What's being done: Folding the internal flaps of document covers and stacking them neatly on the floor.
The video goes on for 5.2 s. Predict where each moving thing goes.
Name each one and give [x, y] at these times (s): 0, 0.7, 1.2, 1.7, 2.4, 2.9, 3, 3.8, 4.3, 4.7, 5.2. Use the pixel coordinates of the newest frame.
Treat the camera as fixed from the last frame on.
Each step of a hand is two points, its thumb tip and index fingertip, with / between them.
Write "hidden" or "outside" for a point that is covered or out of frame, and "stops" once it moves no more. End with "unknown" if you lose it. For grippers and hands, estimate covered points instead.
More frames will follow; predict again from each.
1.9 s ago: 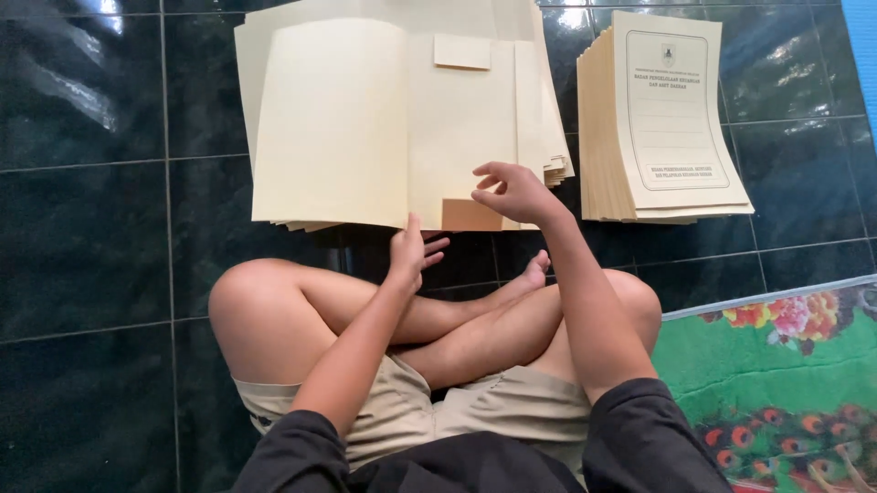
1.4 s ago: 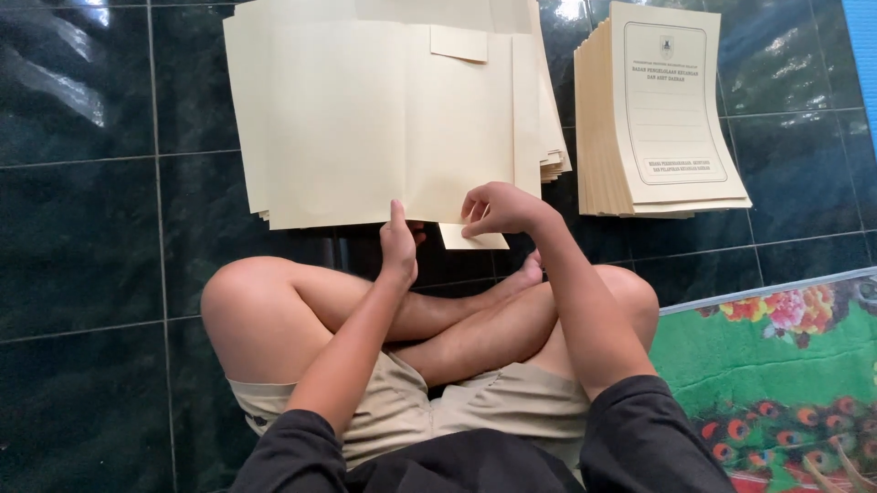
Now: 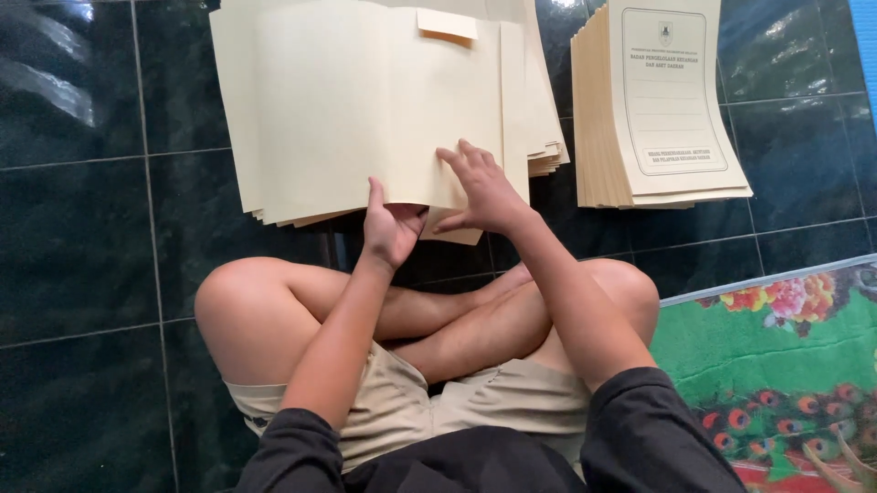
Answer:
cream document cover: [384, 110] [385, 114] [383, 119] [374, 111] [381, 137] [375, 138] [371, 142] [388, 156] [390, 159] [390, 165] [380, 142]
left hand: [367, 176]/[405, 166] [413, 206]/[408, 241] [462, 233]/[460, 204] [475, 214]/[493, 192] [494, 254]/[501, 226] [494, 257]/[500, 217] [463, 222]/[468, 186] [440, 211]/[427, 173] [439, 212]/[429, 175] [446, 219]/[433, 184] [439, 212]/[427, 180]
right hand: [440, 234]/[436, 150] [494, 179]/[522, 148] [525, 177]/[536, 154] [511, 187]/[499, 162] [536, 98]/[536, 83] [481, 140]/[487, 123] [472, 146]/[475, 127] [419, 74]/[436, 47] [409, 72]/[430, 52] [434, 89]/[471, 73] [455, 185]/[476, 145]

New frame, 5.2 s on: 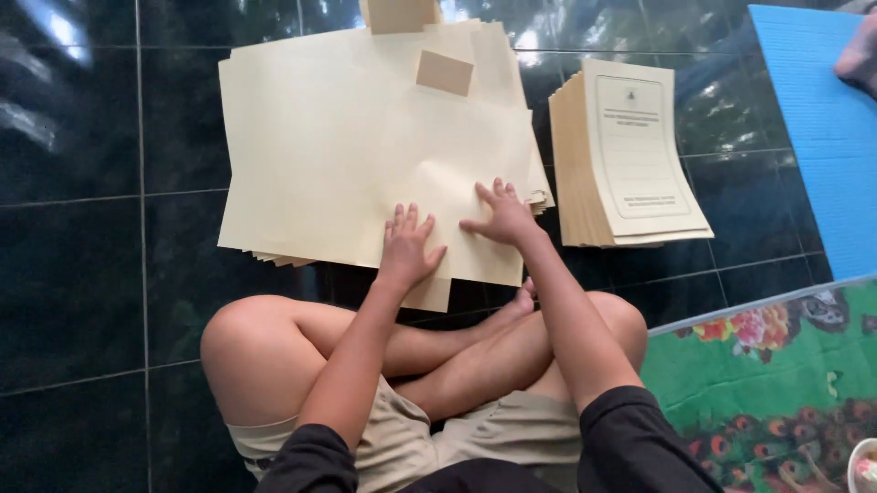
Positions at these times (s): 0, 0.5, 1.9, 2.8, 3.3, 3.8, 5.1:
cream document cover: [381, 181] [394, 179] [387, 150] [313, 140] stops
cream document cover: [640, 148] [640, 148] [640, 148] [640, 148] [640, 148] [628, 160] [431, 156]
left hand: [444, 250]/[431, 219] [403, 272]/[413, 236] [443, 245]/[441, 218] [463, 247]/[465, 229] [578, 221]/[572, 214] [607, 223]/[580, 222] [428, 252]/[380, 215]
right hand: [460, 224]/[478, 186] [512, 255]/[515, 245] [518, 203]/[527, 186] [578, 186]/[584, 176] [655, 186]/[656, 194] [644, 182]/[640, 193] [490, 220]/[513, 205]

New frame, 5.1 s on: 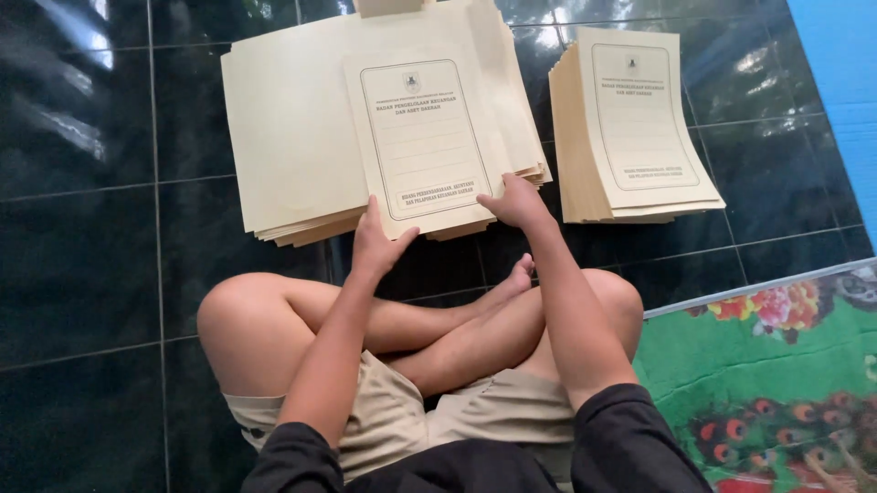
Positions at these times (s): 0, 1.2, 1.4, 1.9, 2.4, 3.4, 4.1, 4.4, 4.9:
cream document cover: [425, 140] [401, 129] [369, 123] [372, 138] [367, 134] [358, 139] [372, 122] [356, 125] [361, 138]
left hand: [418, 231]/[372, 197] [382, 209]/[384, 211] [369, 198]/[378, 215] [395, 196]/[404, 205] [388, 202]/[397, 208] [367, 206]/[374, 213] [425, 216]/[411, 206] [429, 218]/[438, 200] [443, 232]/[454, 217]
right hand: [479, 198]/[505, 184] [410, 227]/[417, 176] [427, 233]/[430, 178] [428, 220]/[440, 234] [428, 238]/[432, 188] [500, 200]/[508, 172] [505, 187]/[498, 164] [470, 218]/[457, 194] [481, 164]/[480, 163]

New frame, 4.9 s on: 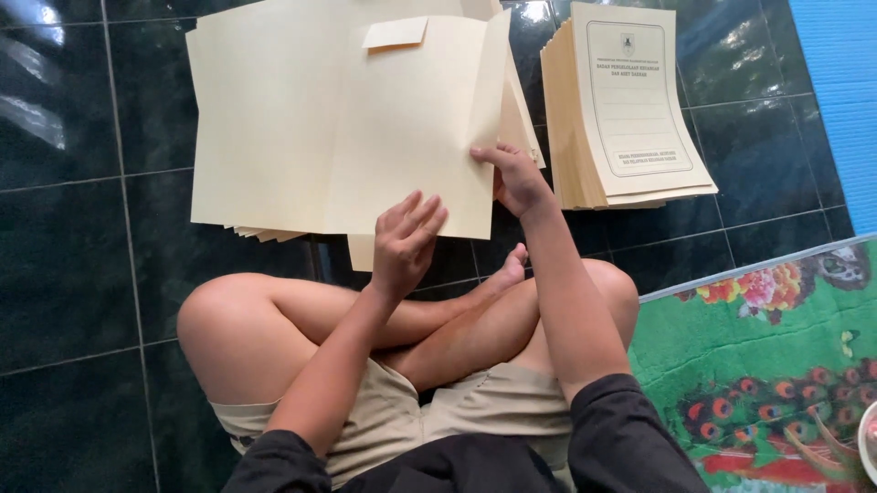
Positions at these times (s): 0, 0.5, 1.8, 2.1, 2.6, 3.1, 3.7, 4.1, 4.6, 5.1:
cream document cover: [345, 123] [373, 130] [317, 156] [331, 175] [338, 175] [341, 177] [318, 181] [312, 171] [328, 171] [356, 133]
left hand: [438, 227]/[450, 211] [468, 260]/[485, 249] [421, 217]/[397, 186] [395, 229]/[386, 191] [391, 225]/[378, 178] [399, 210]/[376, 181] [385, 229]/[366, 180] [377, 228]/[357, 182] [335, 267]/[343, 202] [384, 211]/[394, 179]
right hand: [477, 153]/[475, 151] [537, 106]/[531, 109] [398, 170]/[411, 144] [379, 153]/[390, 129] [347, 124]/[373, 109] [340, 112]/[343, 82] [374, 135]/[395, 109] [415, 189]/[421, 164] [459, 230]/[454, 206] [492, 174]/[509, 154]

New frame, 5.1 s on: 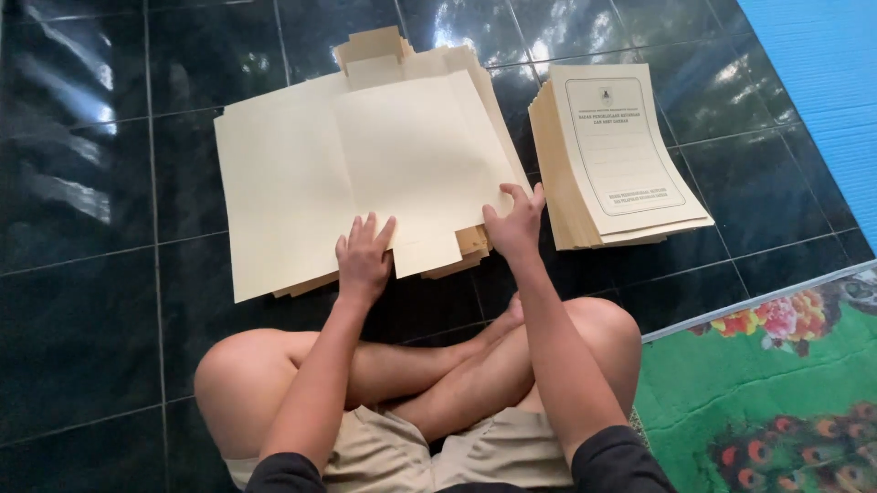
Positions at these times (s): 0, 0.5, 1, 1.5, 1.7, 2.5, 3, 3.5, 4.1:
cream document cover: [356, 181] [367, 170] [310, 176] stops
cream document cover: [619, 148] [619, 148] [619, 148] [619, 148] [613, 147] [574, 162] [434, 157] [387, 167] [373, 181]
left hand: [386, 251]/[394, 220] [401, 246]/[406, 214] [387, 255]/[403, 225] [576, 220]/[567, 219] [591, 217]/[576, 230] [522, 212]/[522, 205] [364, 260]/[368, 241] [330, 265]/[335, 248] [374, 279]/[367, 278]
right hand: [486, 210]/[502, 190] [439, 244]/[456, 218] [465, 222]/[476, 201] [647, 201]/[649, 206] [624, 199]/[627, 204] [605, 189]/[612, 195] [485, 203]/[507, 186] [415, 218]/[447, 191] [381, 249]/[357, 236]

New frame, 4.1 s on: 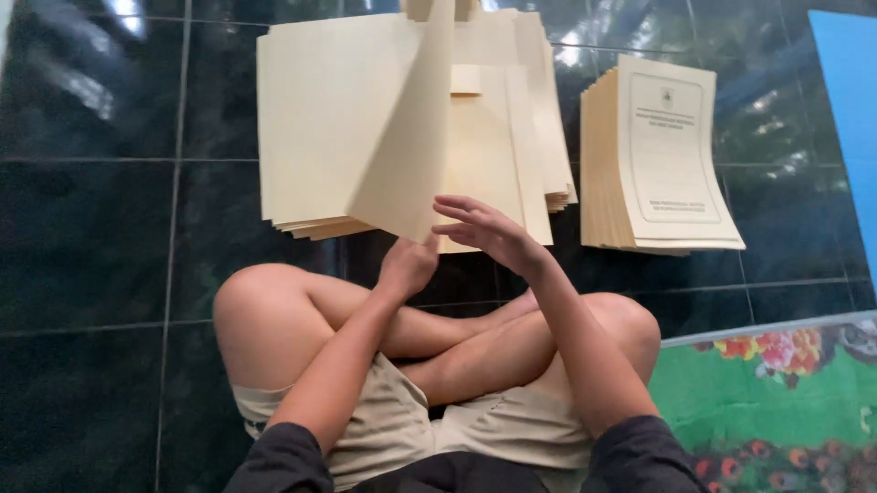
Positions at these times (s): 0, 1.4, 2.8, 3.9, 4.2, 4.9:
cream document cover: [449, 148] [410, 128] [402, 140] [392, 146] [406, 154] [397, 158]
left hand: [440, 242]/[429, 242] [415, 203]/[440, 198] [439, 226]/[439, 238] [480, 245]/[500, 227] [498, 273]/[514, 265] [502, 260]/[516, 241]
right hand: [471, 210]/[439, 195] [487, 203]/[482, 207] [549, 206]/[551, 176] [514, 187]/[515, 170] [542, 157]/[538, 142] [528, 167]/[558, 138]

